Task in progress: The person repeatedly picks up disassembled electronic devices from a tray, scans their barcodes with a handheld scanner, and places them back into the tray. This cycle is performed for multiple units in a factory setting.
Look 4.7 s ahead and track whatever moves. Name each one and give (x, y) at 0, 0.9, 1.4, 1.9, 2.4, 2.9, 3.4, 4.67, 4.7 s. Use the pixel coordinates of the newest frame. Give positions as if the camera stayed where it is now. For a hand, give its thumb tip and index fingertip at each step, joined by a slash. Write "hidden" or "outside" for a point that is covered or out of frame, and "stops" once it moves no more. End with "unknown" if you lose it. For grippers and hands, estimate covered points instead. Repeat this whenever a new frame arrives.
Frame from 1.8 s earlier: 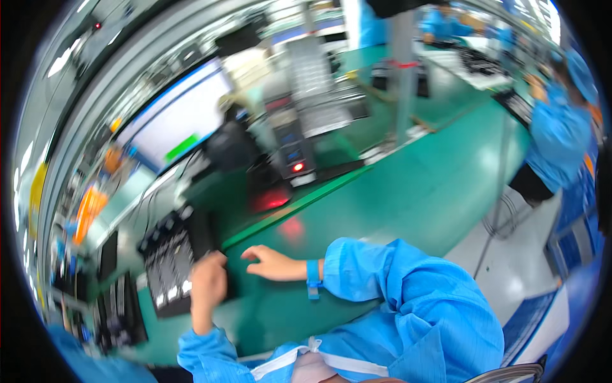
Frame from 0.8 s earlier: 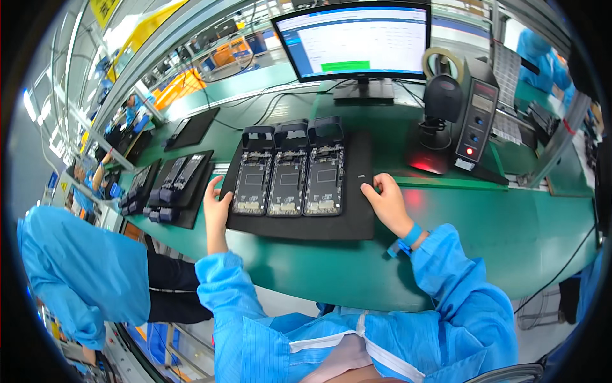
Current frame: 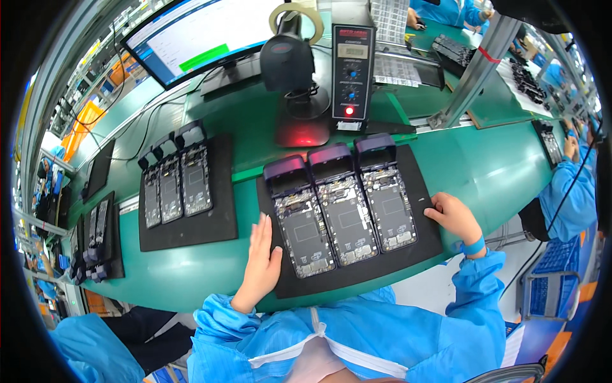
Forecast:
black foam tray: (350, 220) (330, 226) stops
opened phone in purple fixture: (300, 222) (266, 211) (238, 132) (268, 177) (261, 208) (283, 221) stops
opened phone in purple fixture: (343, 208) (339, 209) (339, 209) (339, 209) (339, 209) (339, 209) (349, 212) (312, 188) (313, 189)
white barcode label: hidden (306, 110) (383, 136) (314, 187) (244, 195) (274, 171) stops
white barcode label: hidden hidden hidden hidden hidden (386, 87) (365, 102) (335, 186) (331, 188)
left hand: (279, 251)/(269, 219) (289, 233)/(297, 206) (243, 131)/(250, 124) (292, 201)/(288, 172) (283, 228)/(270, 201) (307, 241)/(277, 197) (362, 232)/(366, 222) (339, 207)/(333, 179) (338, 208)/(333, 180)
right hand: (429, 212)/(436, 205) (316, 114)/(310, 118) (371, 97)/(376, 126) (291, 208)/(303, 170) (333, 133)/(338, 115) (401, 83)/(397, 90) (376, 85)/(371, 100) (316, 201)/(333, 161) (315, 200)/(332, 157)

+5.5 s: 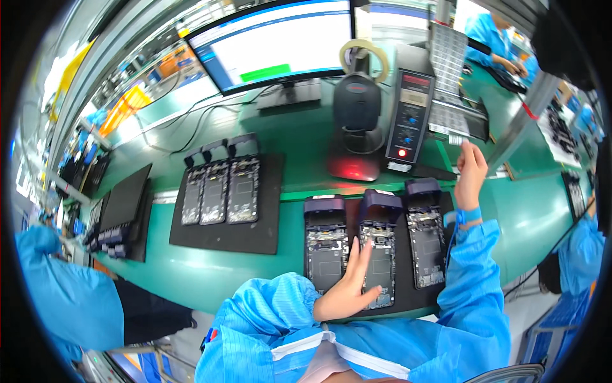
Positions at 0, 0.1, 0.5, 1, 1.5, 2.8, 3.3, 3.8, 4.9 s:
opened phone in purple fixture: (379, 251) (380, 264) stops
opened phone in purple fixture: (426, 237) (426, 237) (424, 235) (331, 209) (298, 153) (335, 245) (438, 255) (431, 252) (418, 253)
white barcode label: (458, 140) (440, 157) (438, 176) (363, 133) (430, 162) (329, 255) (443, 197) (429, 197) (419, 200)
left hand: (377, 288)/(368, 242) (381, 295)/(386, 251) (404, 271)/(391, 231) (360, 243)/(360, 218) (315, 153)/(322, 146) (354, 270)/(365, 241) (308, 289)/(304, 264) (312, 289)/(310, 266) (296, 289)/(304, 261)
right hand: (466, 143)/(460, 146) (444, 162)/(445, 162) (432, 197)/(437, 177) (370, 147)/(366, 143) (426, 145)/(433, 151) (366, 248)/(359, 200) (449, 257)/(455, 242) (443, 252)/(442, 239) (430, 256)/(437, 242)

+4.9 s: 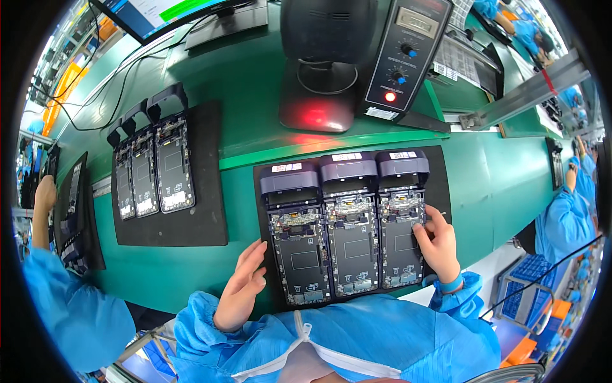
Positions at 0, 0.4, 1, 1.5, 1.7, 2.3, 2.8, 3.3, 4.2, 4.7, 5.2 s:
black foam tray: (352, 230) (365, 231) (514, 194) (537, 187) stops
black foam tray: (170, 180) (170, 180) (170, 180) (170, 180) (170, 180) (163, 188) (277, 256) (316, 250) stops
opened phone in purple fixture: (297, 237) (316, 235) (507, 197) (534, 185) stops
opened phone in purple fixture: (351, 228) (366, 225) (520, 193) (543, 183) stops
opened phone in purple fixture: (402, 222) (412, 226) (534, 193) (551, 181) stops
opened phone in purple fixture: (122, 175) (122, 175) (122, 175) (122, 175) (122, 175) (121, 179) (218, 261) (274, 244) (274, 244) (274, 244) (281, 244)
opened phone in purple fixture: (143, 168) (143, 168) (143, 168) (143, 168) (143, 168) (141, 167) (265, 241) (328, 249) stops
opened phone in purple fixture: (174, 155) (174, 155) (174, 155) (174, 155) (174, 155) (170, 156) (317, 230) (383, 240) stops
white barcode label: (286, 168) (313, 166) (510, 158) hidden hidden hidden hidden hidden hidden hidden hidden
white barcode label: (346, 157) (369, 159) (522, 154) hidden hidden hidden hidden hidden hidden hidden hidden
white barcode label: (403, 155) (419, 160) (528, 151) hidden hidden hidden hidden hidden hidden hidden hidden
left hand: (262, 286)/(264, 246) (285, 273)/(291, 236) (353, 246)/(360, 202) (120, 183)/(118, 156) (92, 156)/(89, 151) (129, 167)/(122, 162) (225, 269)/(200, 243) (283, 176)/(274, 140) (242, 267)/(231, 231) (262, 272)/(239, 234) (283, 274)/(289, 247)
right hand: (417, 227)/(424, 209) (426, 236)/(445, 211) (484, 225)/(490, 208) (327, 232)/(318, 220) (206, 320)/(206, 316) (221, 206)/(222, 189) (384, 270)/(386, 264) (375, 163)/(374, 142) (411, 225)/(424, 196) (456, 88)/(453, 85) (427, 83)/(417, 95)

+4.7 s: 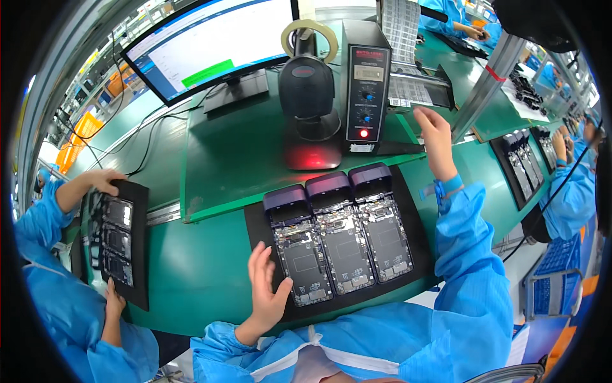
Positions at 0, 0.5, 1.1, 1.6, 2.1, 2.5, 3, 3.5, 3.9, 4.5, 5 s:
opened phone in purple fixture: (299, 249) (303, 257) (248, 151) (267, 203) (282, 233) (287, 243) (279, 253) (305, 255) stops
opened phone in purple fixture: (342, 237) (342, 237) (342, 237) (342, 237) (342, 237) (342, 237) (342, 237) (342, 237) (342, 237) (342, 237) (356, 244)
white barcode label: hidden (381, 127) (392, 125) (306, 221) (298, 241) (300, 252) (257, 190) (285, 194) stops
white barcode label: hidden hidden hidden hidden hidden hidden hidden hidden hidden (424, 103) (315, 173)
left hand: (288, 279)/(268, 248) (306, 282)/(309, 262) (261, 146)/(269, 136) (280, 233)/(279, 223) (291, 245)/(278, 216) (295, 246)/(279, 216) (283, 263)/(255, 232) (306, 266)/(283, 232) (338, 281)/(327, 242) (354, 249)/(327, 210) (348, 247)/(319, 214)
right hand: (415, 112)/(415, 111) (389, 114)/(384, 125) (403, 99)/(395, 121) (298, 250)/(305, 207) (291, 264)/(297, 233) (295, 247)/(310, 202) (411, 213)/(417, 195) (418, 203)/(425, 186) (438, 110)/(434, 113) (428, 103)/(425, 109) (341, 193)/(324, 179)

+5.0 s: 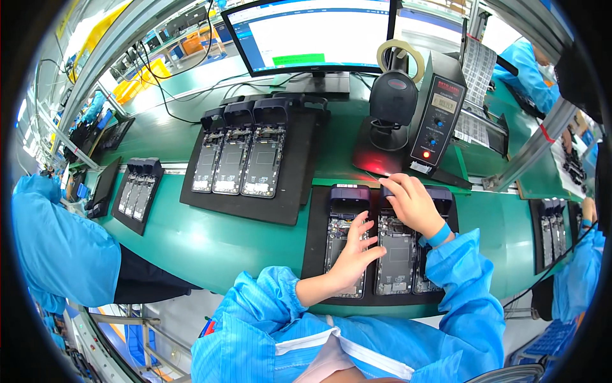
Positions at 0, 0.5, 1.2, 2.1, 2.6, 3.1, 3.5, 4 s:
opened phone in purple fixture: (396, 244) (357, 203) (354, 184) (391, 251) stops
opened phone in purple fixture: (432, 244) (432, 244) (432, 244) (434, 245) (437, 241) (368, 232) (323, 222) (331, 134)
white barcode label: (375, 176) (390, 138) (422, 194) (402, 189) (389, 189) stops
white barcode label: hidden hidden hidden hidden hidden (458, 136) (428, 147) (450, 156)
left hand: (384, 248)/(368, 213) (367, 228)/(372, 209) (381, 214)/(379, 191) (389, 262)/(384, 230) (404, 275)/(390, 224) (378, 258)/(385, 233) (330, 241)/(334, 220) (338, 138)/(346, 135)
right hand: (393, 200)/(385, 182) (402, 150)/(395, 147) (417, 209)/(427, 178) (435, 202)/(437, 193) (436, 213)/(446, 200) (477, 140)/(469, 143) (446, 139)/(437, 151) (464, 136)/(457, 153)

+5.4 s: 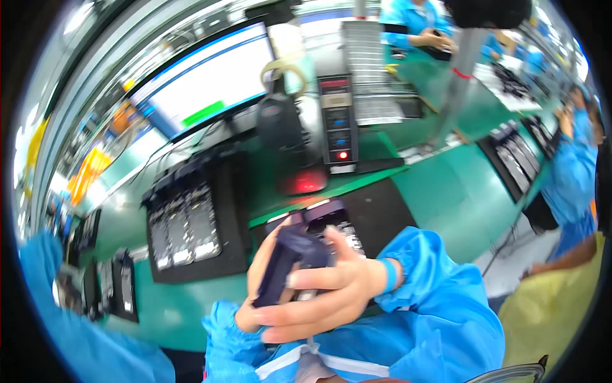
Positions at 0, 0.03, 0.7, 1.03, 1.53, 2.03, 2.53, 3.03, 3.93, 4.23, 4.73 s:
black foam tray: (349, 230) (349, 230) (349, 230) (349, 230) (349, 230) (312, 238) (338, 229) (466, 213) (453, 95) hidden hidden
opened phone in purple fixture: (279, 222) (279, 222) (279, 222) (279, 222) (279, 222) (280, 237) (304, 239) (451, 195) hidden hidden hidden
opened phone in purple fixture: (335, 225) (335, 225) (335, 225) (335, 225) (335, 225) (318, 233) (338, 231) (476, 211) hidden hidden hidden
opened phone in purple fixture: (295, 266) (288, 266) (396, 231) (390, 238) (392, 238) (386, 243) (388, 248) (494, 232) hidden hidden hidden
white barcode label: (318, 204) (318, 204) (318, 204) (318, 204) (318, 204) (322, 204) (331, 208) hidden hidden hidden hidden
white barcode label: (292, 280) (295, 284) (380, 177) (370, 189) (374, 190) (371, 193) (378, 200) hidden hidden hidden hidden
left hand: (301, 262)/(297, 225) (305, 266)/(302, 229) (302, 303)/(279, 277) (307, 308)/(288, 282) (293, 308)/(266, 283) (279, 309)/(268, 282) (285, 306)/(270, 275) (396, 222)/(403, 199) (457, 218)/(466, 202) (433, 202)/(438, 186) (153, 269)/(141, 267)
right hand: (295, 312)/(280, 292) (291, 317)/(269, 300) (407, 231)/(409, 219) (401, 242)/(401, 229) (406, 241)/(411, 216) (427, 244)/(426, 231) (424, 255)/(426, 247) (515, 251)/(515, 242) (466, 108)/(471, 108) (457, 136)/(463, 130) (249, 247)/(247, 237)

